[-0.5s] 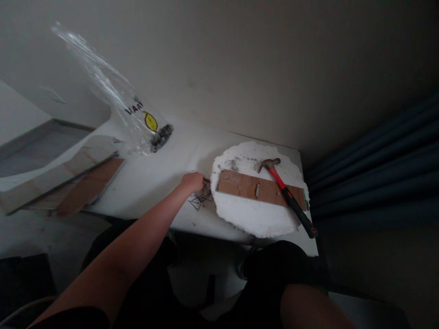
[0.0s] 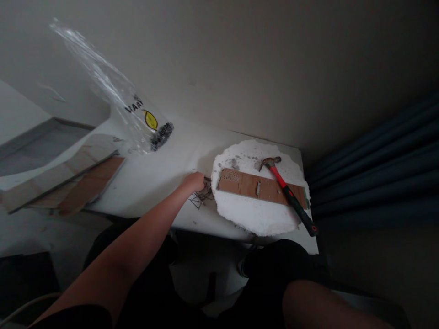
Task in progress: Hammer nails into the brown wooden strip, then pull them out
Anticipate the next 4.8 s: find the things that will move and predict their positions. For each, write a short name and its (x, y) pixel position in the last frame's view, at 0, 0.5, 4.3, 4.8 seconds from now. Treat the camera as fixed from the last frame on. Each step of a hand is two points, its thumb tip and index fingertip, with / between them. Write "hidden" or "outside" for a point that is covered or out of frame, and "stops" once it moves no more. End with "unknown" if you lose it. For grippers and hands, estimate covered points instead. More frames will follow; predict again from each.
left hand: (205, 186)/(202, 184) (202, 191)/(202, 188) (226, 168)/(228, 168) (225, 172)/(226, 172)

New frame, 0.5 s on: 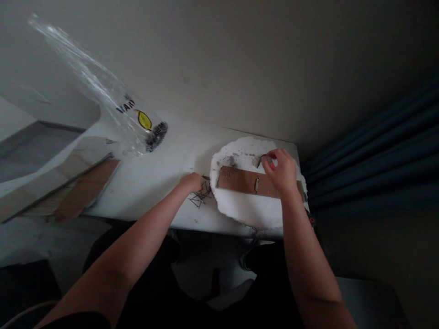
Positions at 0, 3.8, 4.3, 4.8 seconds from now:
left hand: (201, 190)/(200, 187) (224, 166)/(226, 165) (223, 169)/(224, 169) (224, 173)/(226, 173)

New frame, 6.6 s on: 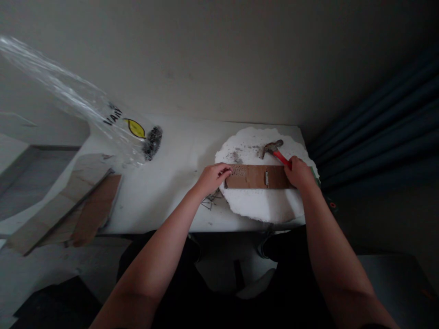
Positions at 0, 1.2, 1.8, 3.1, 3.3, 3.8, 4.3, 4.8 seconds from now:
claw hammer with red and black handle: (285, 163) (262, 170) (260, 170) (259, 170) stops
left hand: (230, 173)/(232, 172) (230, 175)/(228, 164) stops
right hand: (287, 166)/(288, 164) (268, 179)/(264, 174) (265, 179)/(261, 174) (265, 182)/(261, 174) stops

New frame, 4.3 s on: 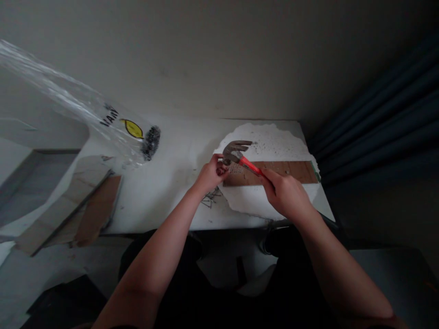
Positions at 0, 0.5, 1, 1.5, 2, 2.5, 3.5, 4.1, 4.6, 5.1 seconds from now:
left hand: (228, 173)/(224, 160) (227, 173)/(224, 161) (229, 173)/(224, 161) (228, 174)/(222, 160) (229, 174)/(223, 161) (230, 174)/(223, 162) (228, 174)/(222, 162) (228, 176)/(224, 169) (223, 176)/(223, 169) (222, 178)/(220, 173)

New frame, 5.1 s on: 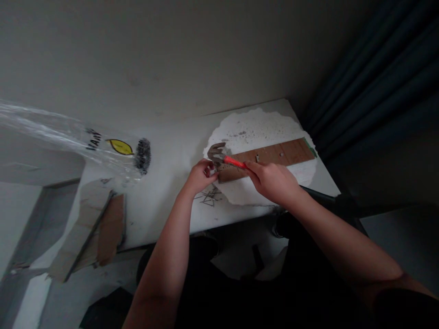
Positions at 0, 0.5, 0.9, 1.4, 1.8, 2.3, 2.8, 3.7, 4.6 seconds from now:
claw hammer with red and black handle: (239, 164) (239, 166) (260, 150) (260, 155) (261, 155) (265, 158) stops
small metal nail: hidden hidden hidden hidden hidden (204, 161) (212, 162) (220, 162) (220, 162)
left hand: (217, 175)/(214, 171) (213, 172)/(213, 166) (204, 187)/(204, 186) (201, 198)/(205, 197) (202, 199)/(206, 199) (205, 165)/(204, 163) (213, 166)/(212, 164) (221, 166)/(221, 165) (222, 167)/(221, 165)
right hand: (247, 172)/(245, 167) (250, 173)/(248, 168) (267, 157)/(265, 154) (264, 161)/(264, 160) (264, 161)/(263, 160) (266, 166)/(266, 162) (265, 171)/(266, 172) stops

